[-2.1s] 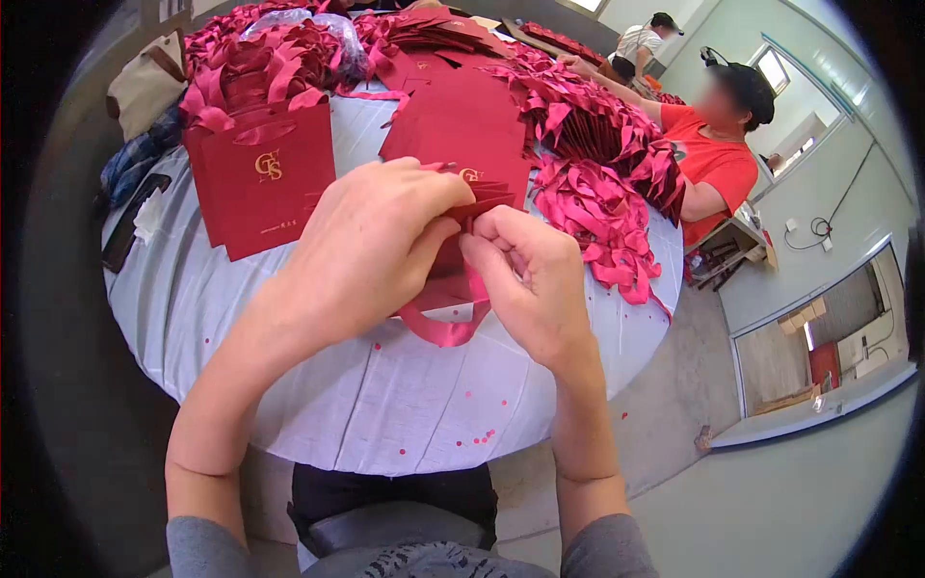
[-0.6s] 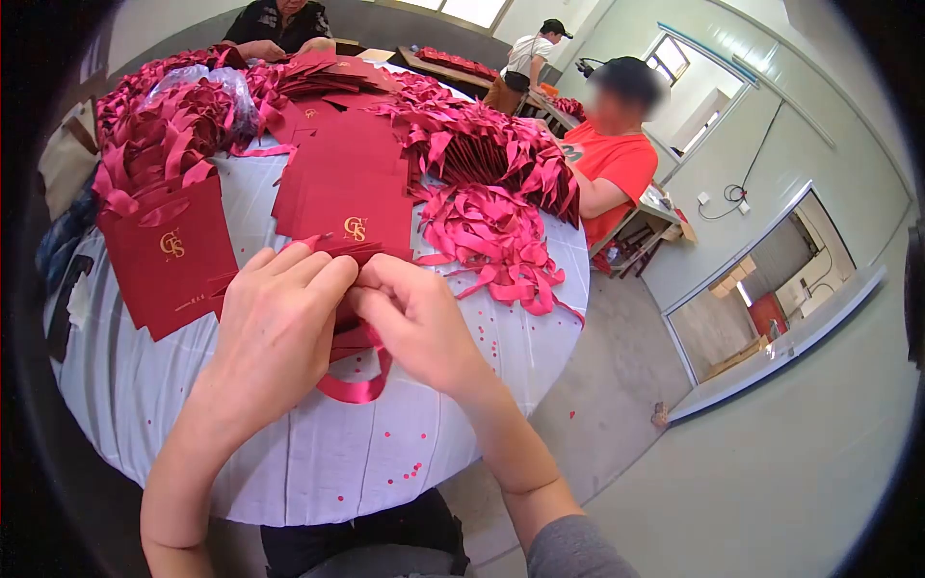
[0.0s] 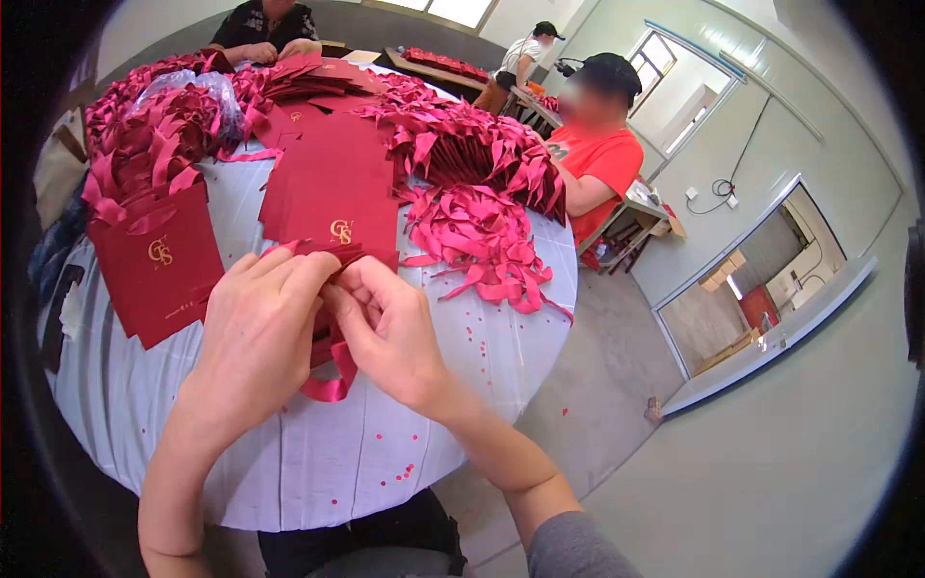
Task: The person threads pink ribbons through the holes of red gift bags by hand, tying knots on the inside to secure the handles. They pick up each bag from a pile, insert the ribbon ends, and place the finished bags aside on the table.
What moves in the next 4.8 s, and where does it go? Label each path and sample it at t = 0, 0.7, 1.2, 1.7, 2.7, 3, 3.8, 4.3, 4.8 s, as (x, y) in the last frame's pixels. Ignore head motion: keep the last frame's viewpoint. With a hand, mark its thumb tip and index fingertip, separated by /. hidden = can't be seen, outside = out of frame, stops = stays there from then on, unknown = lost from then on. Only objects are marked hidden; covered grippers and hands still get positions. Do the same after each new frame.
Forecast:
red gift bag with gold logo: (324, 318) (320, 327) (324, 335) (331, 328) (340, 318) (350, 323) (344, 329) (336, 331) (306, 332)
pink satin ribbon: (330, 390) (329, 400) (346, 388) (339, 373) (349, 253) (345, 250) (374, 265) (370, 276) (365, 280)
left hand: (310, 306)/(325, 275) (305, 311)/(309, 270) (313, 318)/(312, 291) (314, 318)/(318, 294) (353, 352)/(326, 305) (329, 312)/(320, 307) (329, 315)/(318, 300) (330, 311)/(313, 298) (299, 277)/(284, 261)
right hand: (333, 293)/(338, 290) (341, 275)/(359, 269) (336, 286)/(335, 284) (335, 211)/(329, 222) (351, 204)/(335, 215) (372, 194)/(344, 196) (338, 258)/(327, 258) (339, 257)/(332, 253) (338, 255)/(329, 251)

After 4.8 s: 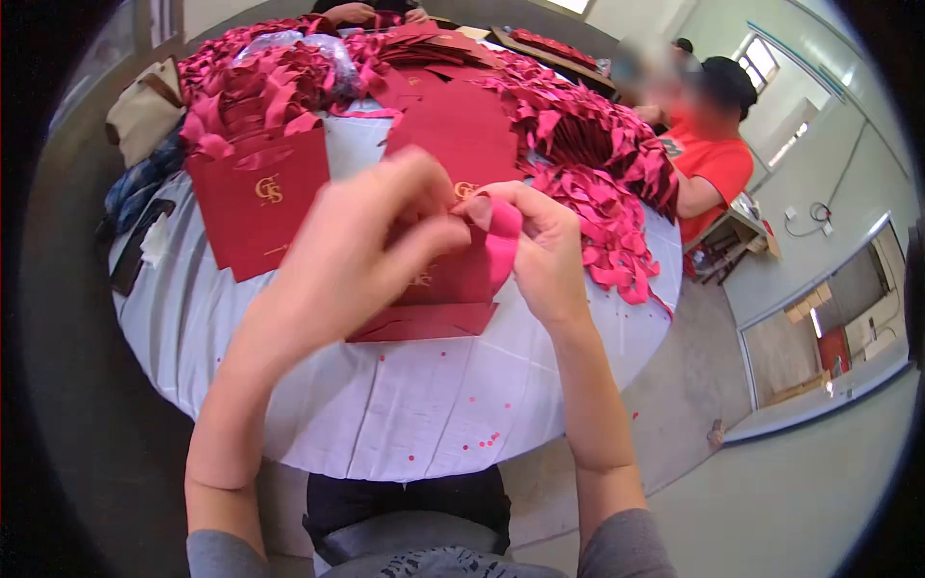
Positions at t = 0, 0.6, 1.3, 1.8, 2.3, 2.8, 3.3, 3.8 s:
red gift bag with gold logo: (431, 282) (418, 286) (420, 321) (413, 318) (409, 316) (396, 309) (395, 311) (403, 315)
pink satin ribbon: (502, 238) (438, 247) (418, 249) (402, 259) (392, 252) (385, 244) (384, 245) (389, 252)
left hand: (442, 223)/(427, 205) (407, 184)/(393, 191) (370, 193)/(360, 209) (625, 506)/(623, 504) (746, 575)/outside (756, 542)/(723, 576) (757, 540)/(727, 569) (769, 488)/(750, 518)
right hand: (477, 210)/(467, 205) (485, 208)/(478, 199) (475, 208)/(453, 220) (465, 215)/(446, 230) (455, 208)/(451, 241) (454, 200)/(444, 234) (452, 203)/(440, 232) (456, 205)/(438, 239)

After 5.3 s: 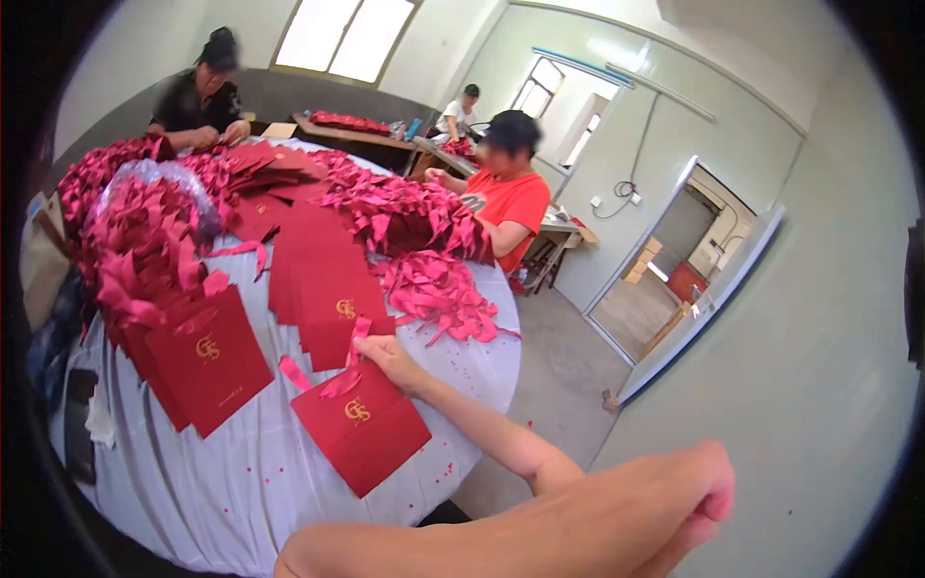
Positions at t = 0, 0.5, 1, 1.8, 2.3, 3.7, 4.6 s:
red gift bag with gold logo: (361, 423) (344, 420) (335, 423) (449, 406) (389, 431) (407, 396) (358, 371)
pink satin ribbon: (341, 383) (335, 387) (330, 387) (455, 334) (327, 383) (354, 366) (361, 308)
left hand: (710, 533)/(719, 521) (633, 418)/(672, 372) unknown
right hand: (356, 340)/(352, 362) (351, 347)/(347, 366) (354, 345)/(349, 360) (441, 353)/(437, 351) (375, 344)/(371, 316) (421, 399)/(425, 381) (434, 338)/(436, 333)

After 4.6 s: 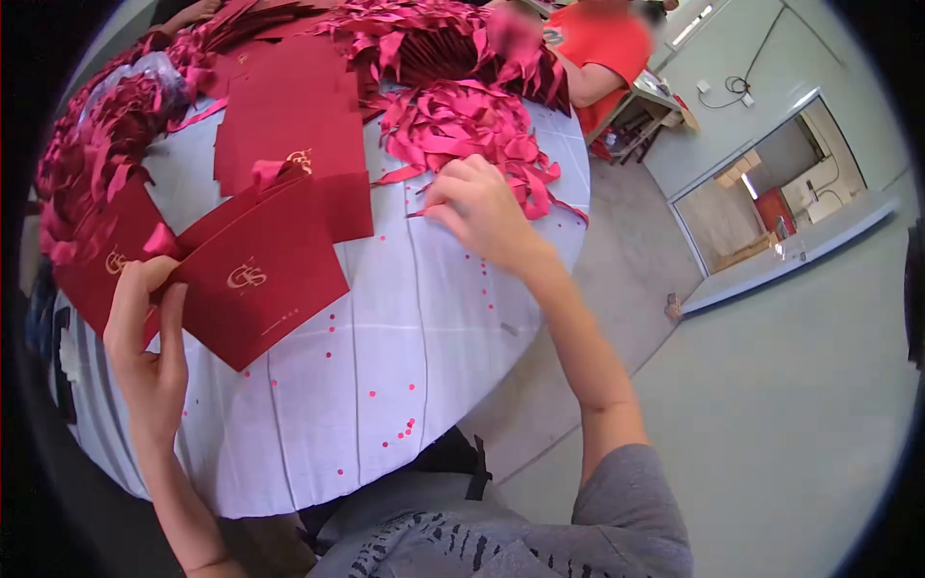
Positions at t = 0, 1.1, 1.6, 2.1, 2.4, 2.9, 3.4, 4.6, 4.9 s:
red gift bag with gold logo: (257, 282) (226, 305) (224, 314) (221, 318) (206, 300) (215, 291) (226, 296) (227, 328) (243, 316)
pink satin ribbon: (269, 173) (195, 194) (193, 198) (202, 193) (198, 197) (198, 196) (205, 205) (162, 265) (165, 263)
pink satin ribbon: (428, 211) (198, 253) (220, 274) (224, 304) (226, 319) (234, 318) (238, 307) (267, 320) (281, 322)
left hand: (170, 288)/(171, 270) (164, 288)/(175, 261) (165, 291)/(179, 258) (183, 305)/(179, 274) (183, 314)/(174, 285) (189, 320)/(179, 290) (195, 321)/(187, 291) (200, 326)/(183, 305) (195, 319)/(181, 308)
right hand: (435, 209)/(440, 201) (208, 256)/(204, 246) (206, 281)/(213, 277) (201, 290)/(211, 298) (208, 306)/(219, 315) (210, 302)/(223, 302) (220, 301)/(226, 295) (212, 272)/(229, 265) (207, 284)/(219, 273)

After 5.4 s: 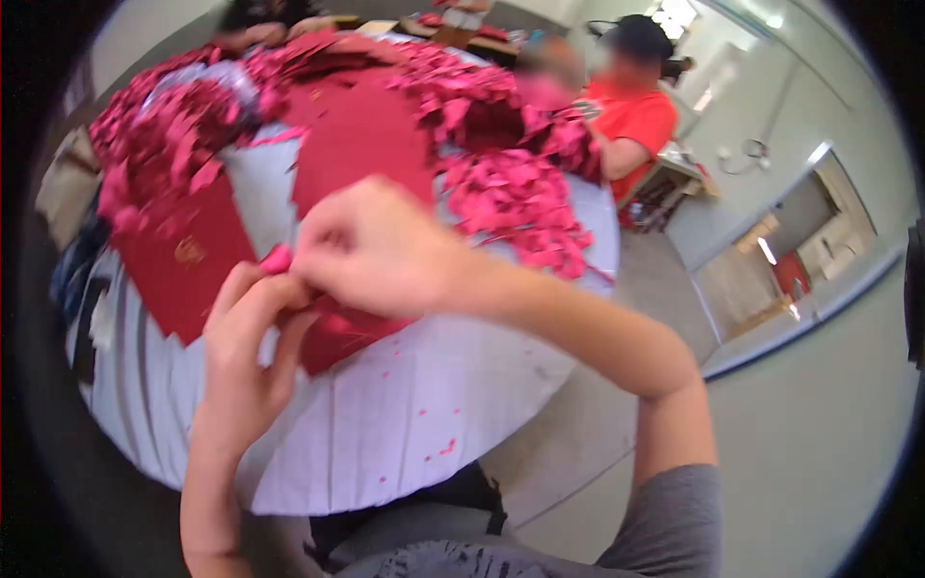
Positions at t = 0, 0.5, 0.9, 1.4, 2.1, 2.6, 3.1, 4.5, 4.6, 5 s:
red gift bag with gold logo: (344, 329) (343, 316) (356, 313) (366, 303) (336, 286) (348, 293) (336, 288) (373, 274) stops
pink satin ribbon: (276, 260) (274, 273) (275, 276) (310, 246) (354, 213) (369, 217) (371, 206) (384, 180) (384, 181) (392, 180)
pink satin ribbon: (340, 327) (334, 319) (336, 336) (329, 325) (331, 289) (406, 276) (392, 242) (382, 264) (384, 265) (398, 281)
left hand: (301, 315)/(300, 297) (305, 321)/(310, 293) (314, 324)/(312, 301) (305, 315)/(307, 300) (257, 282)/(256, 276) (277, 281)/(271, 281) (294, 262)/(310, 238) (371, 209)/(379, 211) (372, 212)/(380, 214) (375, 216)/(382, 215)
right hand: (309, 260)/(313, 261) (258, 200)/(259, 215) (228, 173)/(230, 190) (251, 140)/(258, 146) (375, 289)/(376, 284) (472, 272)/(465, 271) (509, 209)/(506, 213) (412, 221)/(413, 219) (410, 224)/(412, 223) (410, 229)/(413, 235)

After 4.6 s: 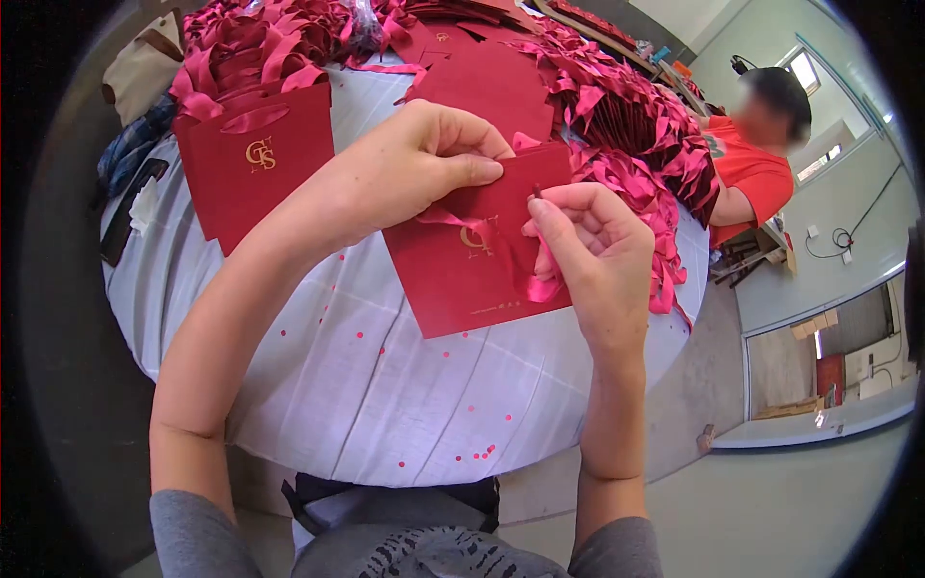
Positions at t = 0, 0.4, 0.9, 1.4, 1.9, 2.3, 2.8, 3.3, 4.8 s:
red gift bag with gold logo: (477, 246) (480, 247) (507, 230) (510, 216) (503, 226) (500, 222) (493, 232) (506, 235) (528, 227)
pink satin ribbon: (525, 142) (535, 144) (556, 151) (552, 147) (551, 152) (411, 129) (409, 127) (420, 130) (424, 133)
pink satin ribbon: (494, 238) (505, 263) (519, 319) (512, 306) (520, 274) (526, 274) (518, 286) (548, 177) (572, 164)
left hand: (501, 173)/(506, 177) (504, 178)/(510, 180) (508, 208)/(525, 183) (500, 212)/(530, 184) (495, 216)/(522, 188) (489, 203)/(504, 160) (493, 209)/(506, 183) (504, 214)/(513, 194) (533, 220)/(516, 212)
right hand: (541, 201)/(542, 201) (539, 208)/(539, 215) (536, 213)/(532, 229) (532, 201)/(532, 214) (528, 206)/(546, 189) (530, 181)/(535, 185) (525, 166)/(517, 170) (630, 87)/(580, 80) (604, 118)/(562, 119)

